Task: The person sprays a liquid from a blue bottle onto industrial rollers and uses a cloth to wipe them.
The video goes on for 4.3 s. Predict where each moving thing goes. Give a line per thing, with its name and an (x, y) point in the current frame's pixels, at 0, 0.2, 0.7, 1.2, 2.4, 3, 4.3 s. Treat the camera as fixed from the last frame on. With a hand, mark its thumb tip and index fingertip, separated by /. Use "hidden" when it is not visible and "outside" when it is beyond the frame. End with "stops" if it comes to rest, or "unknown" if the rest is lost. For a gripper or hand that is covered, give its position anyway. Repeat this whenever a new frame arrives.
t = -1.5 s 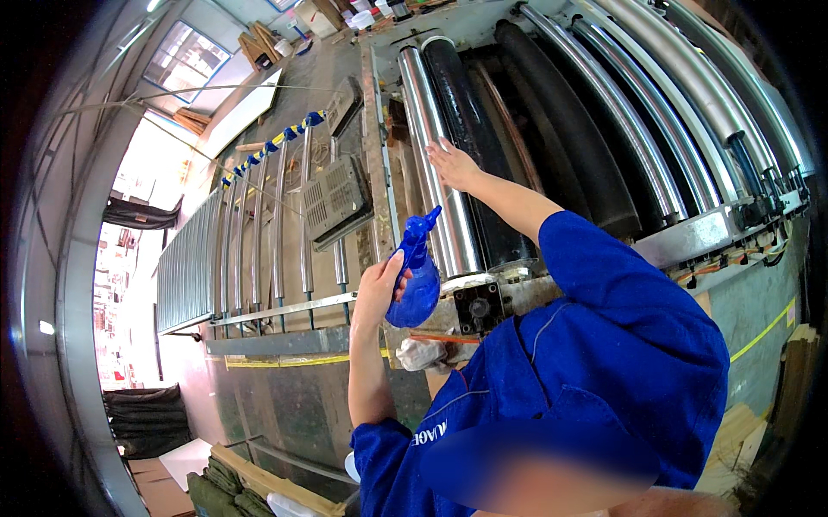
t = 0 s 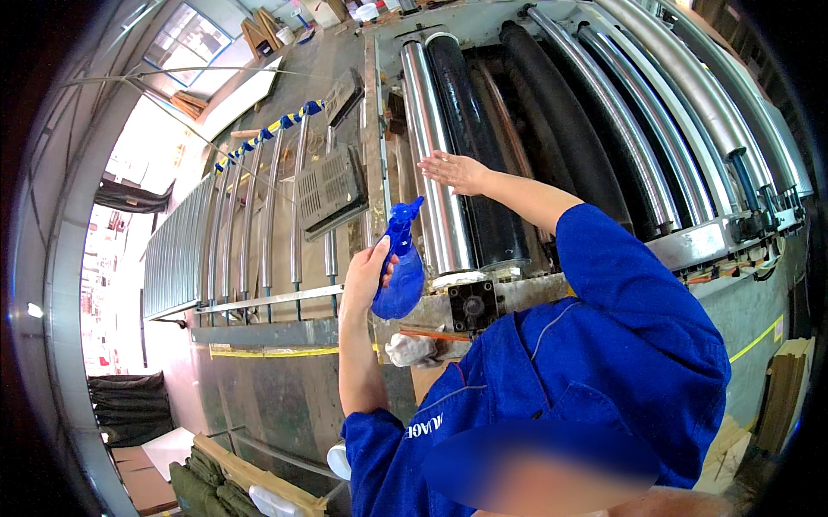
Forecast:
blue spray bottle: (399, 271) (400, 272) (405, 272) (391, 301) (303, 343) (522, 495) (524, 502)
left hand: (384, 239)/(392, 262) (385, 239)/(392, 262) (393, 241)/(397, 268) (389, 263)/(388, 286) (289, 363)/(296, 362) (529, 491)/(528, 493) (533, 499)/(532, 497)
right hand: (451, 194)/(425, 172) (443, 184)/(450, 175) (446, 164)/(456, 176) (493, 189)/(502, 195) (487, 163)/(480, 160) (389, 185)/(388, 177) (309, 382)/(309, 371)

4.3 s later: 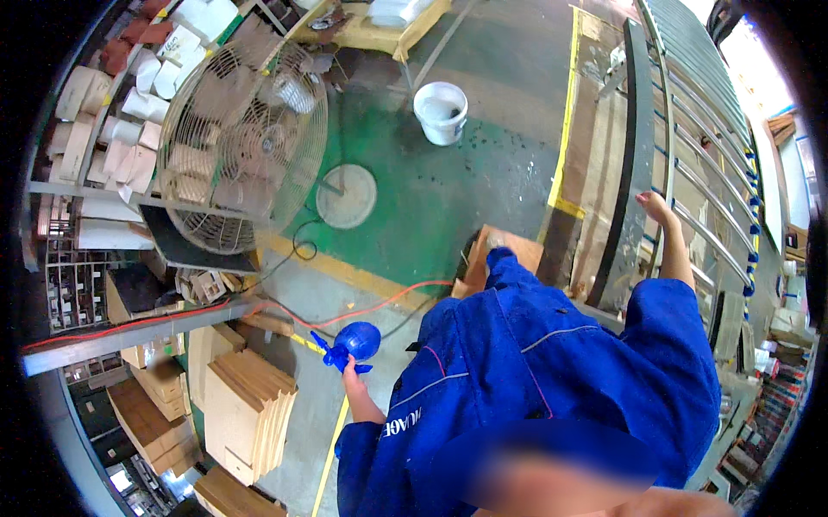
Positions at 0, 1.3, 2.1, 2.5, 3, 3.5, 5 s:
blue spray bottle: (352, 344) (367, 234) (460, 203) (479, 191) (457, 207) hidden (345, 15)
left hand: (357, 359)/(356, 354) (374, 231)/(370, 240) (434, 179)/(436, 192) (436, 170)/(440, 182) (425, 171)/(428, 183) (386, 197)/(382, 209) (352, 6)/(341, 14)
right hand: (633, 196)/(638, 201) (377, 64)/(381, 70) (235, 149)/(240, 153) (238, 147)/(244, 145) (238, 138)/(238, 139) (354, 116)/(359, 116) (533, 172)/(535, 179)

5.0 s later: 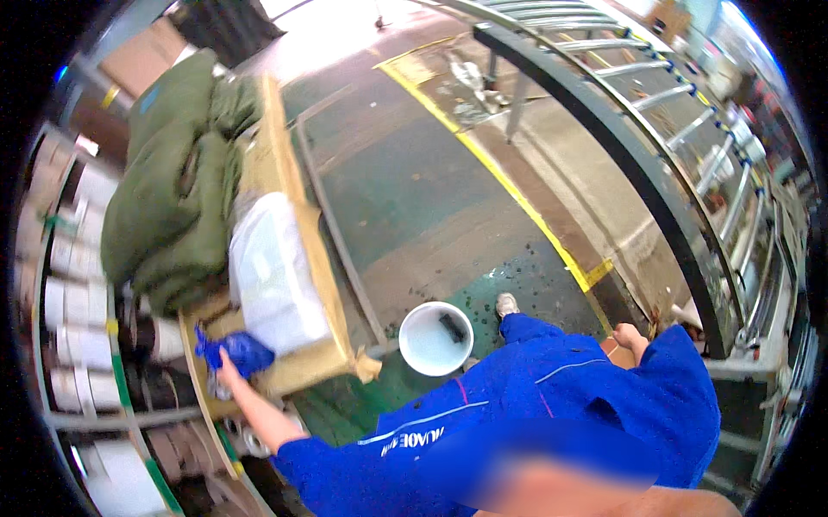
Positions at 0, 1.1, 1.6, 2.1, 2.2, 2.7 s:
blue spray bottle: (237, 353) (238, 333) hidden hidden hidden hidden
left hand: (231, 341)/(231, 355) (394, 265)/(394, 272) (333, 79)/(332, 83) (319, 70)/(318, 76) (314, 65)/(314, 71) (322, 19)/(326, 21)
right hand: (615, 336)/(619, 338) (479, 122)/(482, 124) (487, 130)/(491, 132) (396, 39)/(399, 43) (386, 29)/(389, 31) (331, 11)/(332, 13)

